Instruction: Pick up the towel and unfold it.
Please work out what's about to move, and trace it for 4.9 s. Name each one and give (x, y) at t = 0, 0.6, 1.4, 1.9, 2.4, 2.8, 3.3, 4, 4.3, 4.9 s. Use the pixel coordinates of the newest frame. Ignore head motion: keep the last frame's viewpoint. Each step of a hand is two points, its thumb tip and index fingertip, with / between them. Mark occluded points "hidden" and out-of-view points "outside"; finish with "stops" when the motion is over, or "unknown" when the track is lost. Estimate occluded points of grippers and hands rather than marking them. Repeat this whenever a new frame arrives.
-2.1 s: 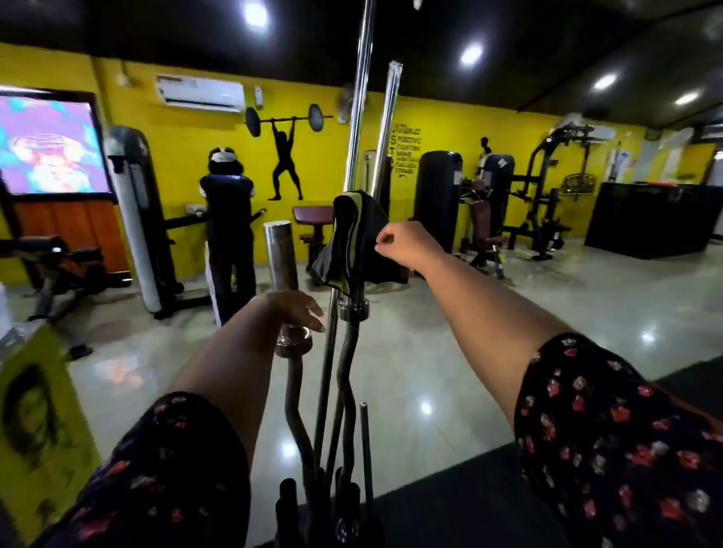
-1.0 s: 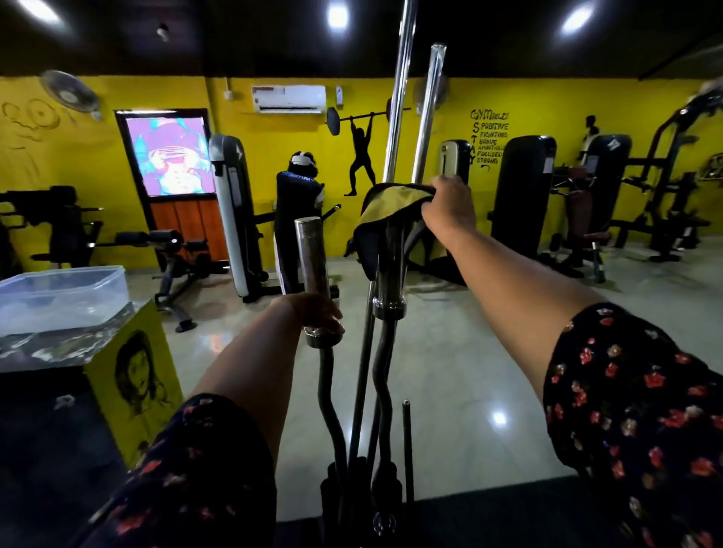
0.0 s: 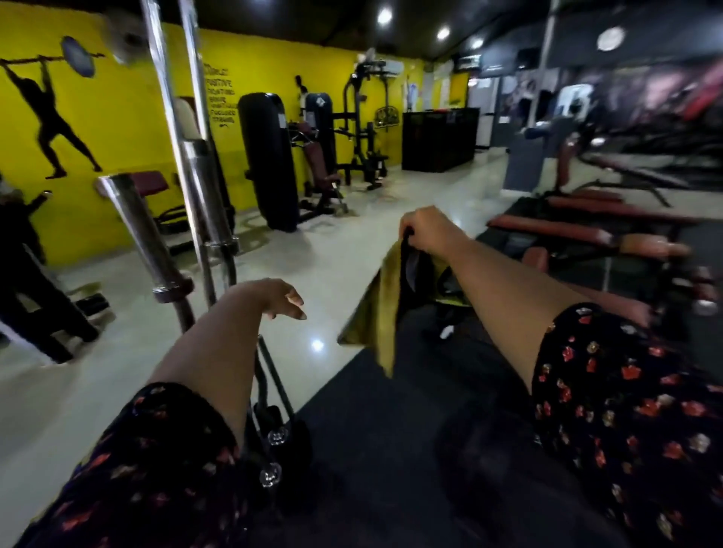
grey and yellow towel: (395, 296) (592, 426) outside outside outside (667, 310) (664, 292) (663, 292) (662, 277) (660, 285)
left hand: (308, 321)/(303, 306) (506, 358)/(503, 343) outside outside/(707, 388) (644, 331)/(631, 319) (635, 293)/(611, 280) (638, 274)/(640, 273) (640, 259)/(631, 259) (637, 237)/(625, 235) (619, 244)/(628, 249)
right hand: (422, 245)/(410, 244) (663, 373)/(637, 369) outside outside outside/(720, 313) (658, 273)/(651, 272) (652, 261)/(644, 258) (645, 245)/(636, 242) (643, 235)/(635, 218) (635, 248)/(630, 242)

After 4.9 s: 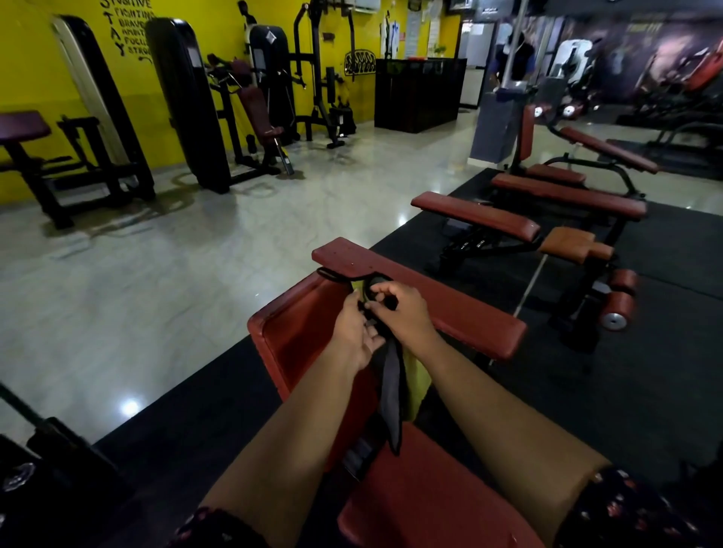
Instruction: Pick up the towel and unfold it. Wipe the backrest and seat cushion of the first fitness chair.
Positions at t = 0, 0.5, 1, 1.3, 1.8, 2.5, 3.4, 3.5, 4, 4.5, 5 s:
grey and yellow towel: (395, 364) (373, 372) (368, 343) (351, 339) (366, 329) (407, 331) (396, 307) (399, 312) (417, 314) (417, 301) (434, 343)
left hand: (359, 292)/(380, 298) (374, 282)/(384, 291) (366, 266)/(375, 274) (338, 260)/(348, 270) (314, 237)/(337, 250) (369, 302)/(372, 290) (368, 275)/(357, 275) (363, 268)/(358, 266) (367, 295)/(385, 300) (374, 303)/(381, 288) (413, 302)/(407, 254)
right hand: (369, 303)/(371, 291) (397, 291)/(397, 280) (386, 293)/(399, 259) (406, 304)/(408, 293) (396, 337)/(388, 331) (427, 281)/(420, 280) (446, 273)/(448, 265) (454, 268)/(450, 264) (440, 291)/(440, 276) (454, 299)/(453, 276) (462, 307)/(436, 292)

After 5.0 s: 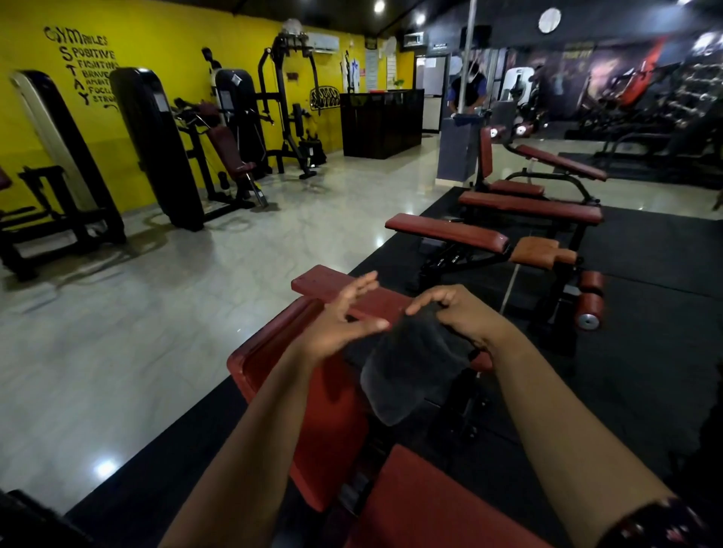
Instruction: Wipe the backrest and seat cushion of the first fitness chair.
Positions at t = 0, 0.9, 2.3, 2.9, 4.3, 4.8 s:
grey and yellow towel: (411, 364) (381, 379) (279, 350) (309, 340) (291, 378) (274, 415)
left hand: (387, 326)/(378, 280) (347, 333)/(339, 328) (249, 333)/(266, 331) (274, 329)/(283, 323) (272, 336)/(285, 324) (280, 340)/(290, 318)
right hand: (435, 326)/(408, 314) (366, 360)/(365, 340) (270, 388)/(264, 346) (312, 355)/(305, 315) (291, 363)/(315, 340) (271, 398)/(296, 373)

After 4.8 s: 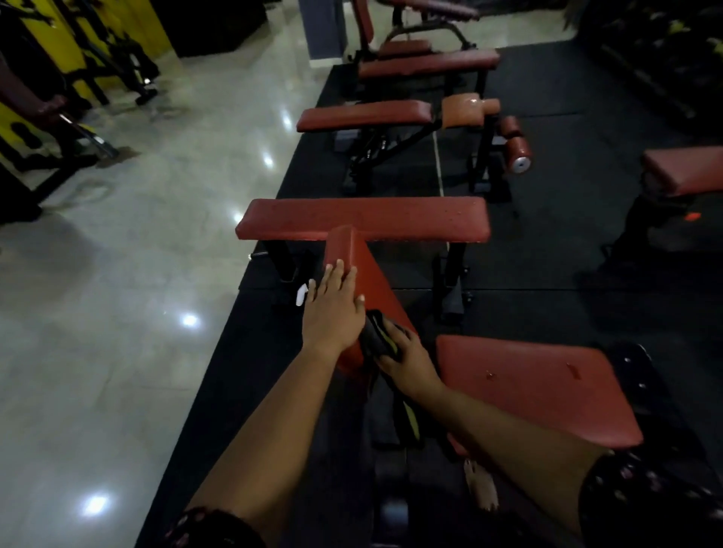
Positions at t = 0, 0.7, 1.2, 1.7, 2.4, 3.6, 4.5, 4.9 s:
grey and yellow towel: (391, 371) (392, 334) (391, 305) (392, 299) (397, 378) (394, 307) (410, 339) (422, 416)
left hand: (357, 290)/(349, 259) (362, 284)/(365, 262) (359, 294)/(362, 281) (363, 291)/(362, 283) (378, 311)/(376, 290) (372, 328)/(371, 306) (380, 318)/(377, 278) (377, 326)/(376, 292)
right hand: (377, 356)/(384, 317) (386, 321)/(386, 289) (383, 280)/(387, 259) (384, 275)/(382, 259) (392, 363)/(394, 342) (391, 282)/(390, 266) (401, 315)/(400, 299) (407, 390)/(402, 361)

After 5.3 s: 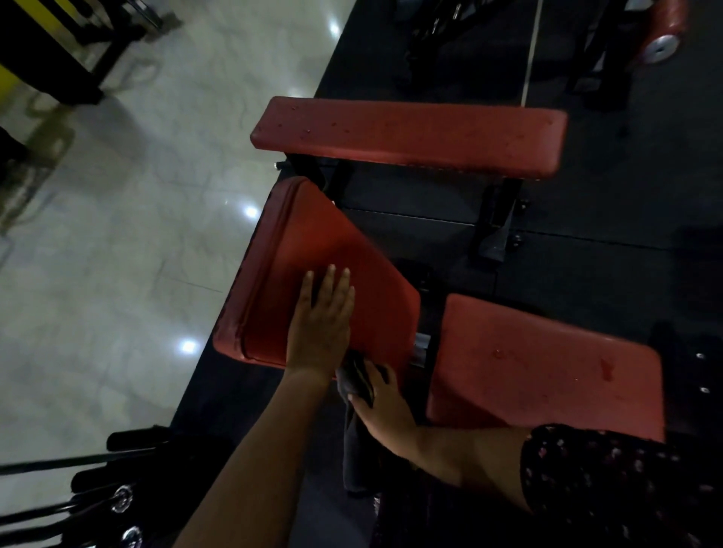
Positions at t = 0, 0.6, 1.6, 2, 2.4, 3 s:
grey and yellow towel: (359, 420) (397, 298) (366, 412) (395, 390) (386, 374) (406, 313)
left hand: (344, 315)/(353, 277) (346, 316)/(351, 279) (341, 315)/(348, 279) (372, 309)/(393, 282) (377, 309)/(383, 268) (378, 309)/(384, 268)
right hand: (354, 385)/(364, 349) (399, 273)/(402, 253) (364, 396)/(388, 362) (385, 364)/(406, 342) (401, 350)/(406, 322) (407, 308)/(417, 285)

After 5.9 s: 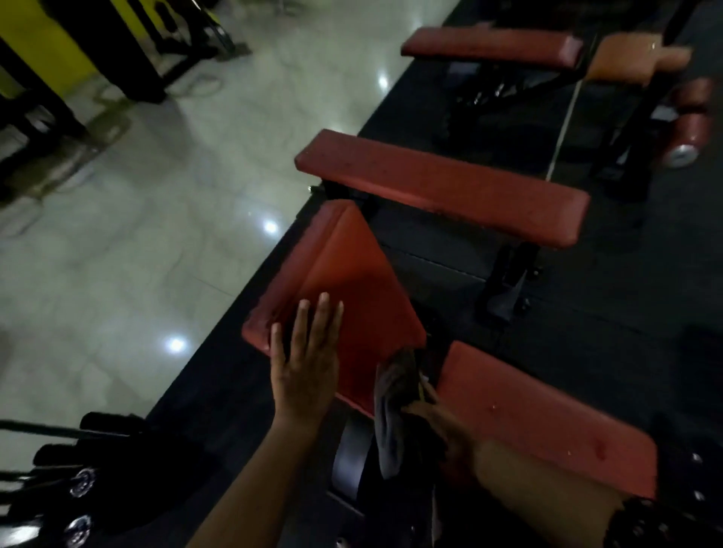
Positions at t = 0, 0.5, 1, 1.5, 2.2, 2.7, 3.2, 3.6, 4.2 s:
grey and yellow towel: hidden (277, 300) (283, 274) (331, 209) (373, 232) (403, 269) (405, 275) (407, 276) (395, 270)
left hand: (326, 342)/(331, 303) (291, 367)/(240, 324) (274, 341)/(224, 311) (298, 314)/(262, 282) (342, 269)/(325, 214) (363, 248)/(353, 196) (359, 255)/(352, 208) (371, 264)/(376, 226) (371, 260)/(373, 231)

